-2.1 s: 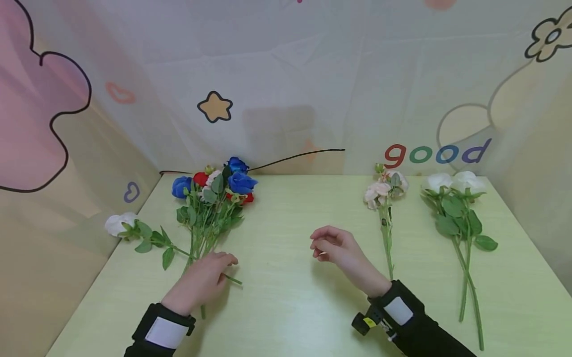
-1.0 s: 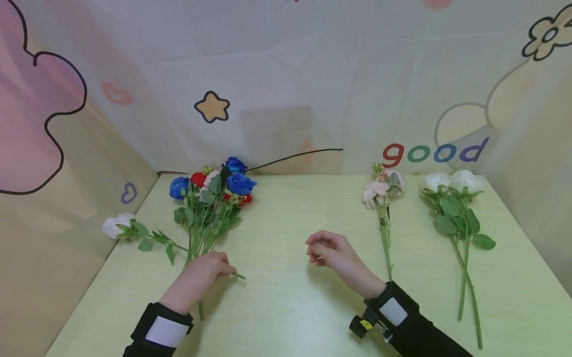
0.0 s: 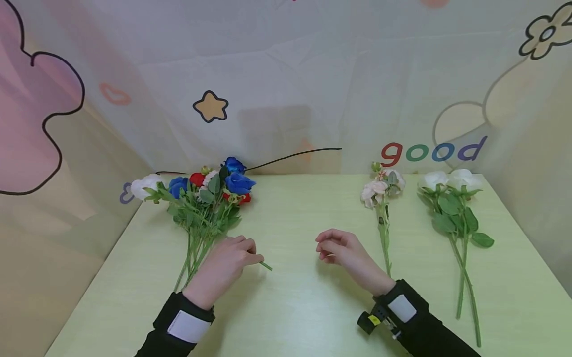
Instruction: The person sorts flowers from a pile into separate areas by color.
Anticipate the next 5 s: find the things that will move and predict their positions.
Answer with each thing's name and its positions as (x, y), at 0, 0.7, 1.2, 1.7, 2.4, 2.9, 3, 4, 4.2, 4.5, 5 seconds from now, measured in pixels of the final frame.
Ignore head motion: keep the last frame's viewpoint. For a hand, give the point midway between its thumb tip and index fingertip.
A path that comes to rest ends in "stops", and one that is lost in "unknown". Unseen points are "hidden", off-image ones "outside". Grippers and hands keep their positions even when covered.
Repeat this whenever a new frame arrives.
white rose: (181, 206) (266, 200) (301, 201) (313, 202) (327, 202) (342, 202) (348, 201) (436, 206) (453, 209) (470, 211) (463, 221)
left hand: (259, 253) (307, 270) (324, 283) (329, 288) (333, 276) (325, 260) (323, 254) (309, 230) stops
right hand: (320, 237) (325, 230) (314, 227) (316, 228) (327, 225) (342, 224) (346, 223) (429, 226) (445, 229) (461, 234) (456, 247)

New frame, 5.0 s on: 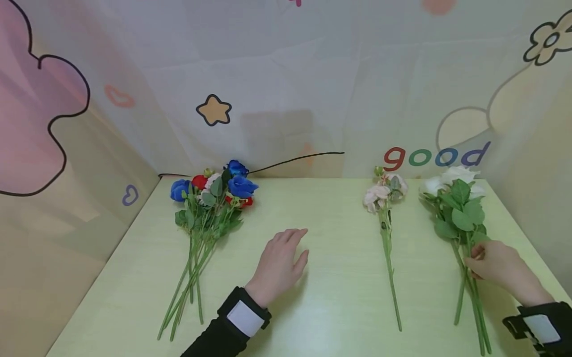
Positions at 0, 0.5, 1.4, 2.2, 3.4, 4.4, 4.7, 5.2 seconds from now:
left hand: (311, 237) (309, 237) (307, 238) (281, 223) (214, 237) (215, 251) (220, 251) (221, 250)
right hand: (460, 253) (455, 258) (453, 257) (442, 225) (332, 215) (286, 230) stops

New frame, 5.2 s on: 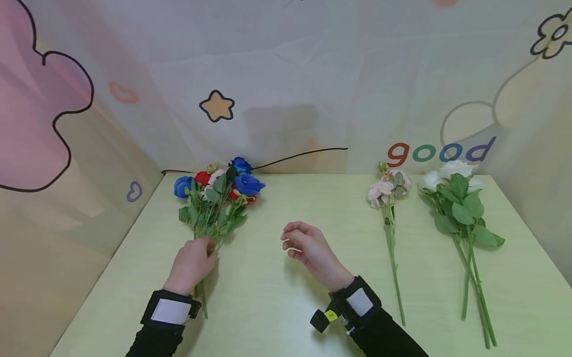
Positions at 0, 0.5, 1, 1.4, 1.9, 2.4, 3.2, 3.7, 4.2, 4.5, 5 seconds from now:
blue rose: (229, 214) (232, 216) (241, 207) (247, 199) (267, 199) (295, 194) (296, 197) (302, 202) (304, 206) (314, 206) (333, 210)
left hand: (225, 247) (224, 244) (234, 238) (244, 232) (272, 221) (301, 215) (307, 218) (311, 222) (313, 224) (309, 221) (303, 218)
right hand: (289, 228) (289, 229) (290, 228) (294, 226) (307, 226) (322, 232) (308, 246) (306, 255) (309, 258) (317, 255) (334, 250)

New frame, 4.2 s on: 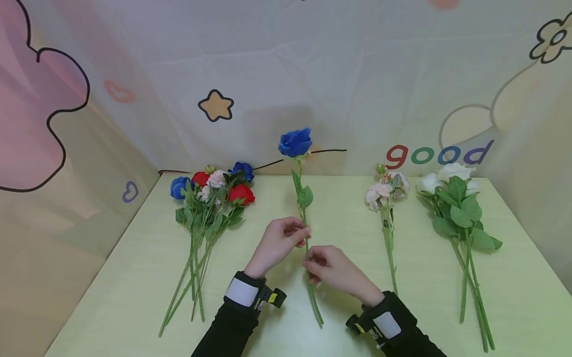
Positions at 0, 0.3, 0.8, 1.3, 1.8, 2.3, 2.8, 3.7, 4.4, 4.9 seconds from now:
blue rose: (303, 208) (313, 208) (332, 212) (340, 216) (339, 223) stops
left hand: (312, 226) (308, 223) (302, 220) (301, 221) (300, 221) (301, 221) (301, 221) (302, 222) (301, 222) (294, 219)
right hand: (307, 261) (316, 257) (333, 252) (340, 254) (340, 257) (339, 259) (341, 258) (338, 267) (336, 251) (325, 236)

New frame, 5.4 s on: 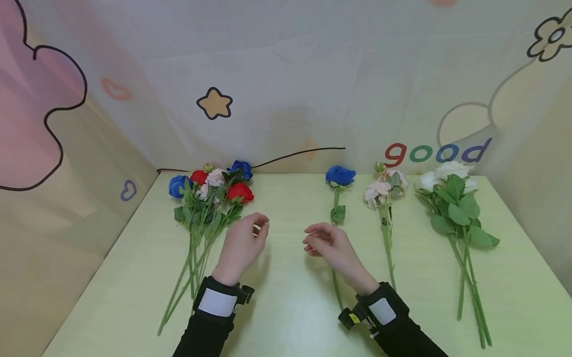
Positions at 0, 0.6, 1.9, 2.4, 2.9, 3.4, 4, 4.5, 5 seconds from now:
red rose: (198, 192) (198, 192) (198, 192) (197, 196) (196, 201) (185, 195) (181, 191) (176, 185) (196, 179)
blue rose: (184, 206) (184, 206) (184, 206) (184, 205) (183, 200) (171, 190) (177, 182) (210, 191) (210, 191)
left hand: (274, 221) (231, 230) (200, 251) (200, 246) (200, 243) (195, 237) (191, 235) (192, 232) (210, 229)
right hand: (309, 231) (280, 224) (255, 236) (255, 237) (257, 238) (260, 238) (262, 240) (264, 240) (277, 235)

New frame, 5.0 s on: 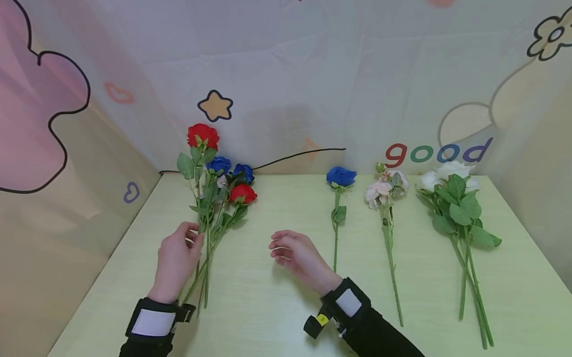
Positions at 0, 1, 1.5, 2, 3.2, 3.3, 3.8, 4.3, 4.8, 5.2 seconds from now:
red rose: (198, 180) (266, 192) (273, 201) (279, 213) (289, 218) (284, 216) (282, 215) (288, 213) stops
left hand: (212, 230) (264, 239) (264, 243) (267, 252) (275, 255) (276, 254) (280, 252) (283, 250) stops
right hand: (279, 236) (315, 228) (318, 229) (318, 230) (328, 235) (330, 237) (330, 250) (332, 258) stops

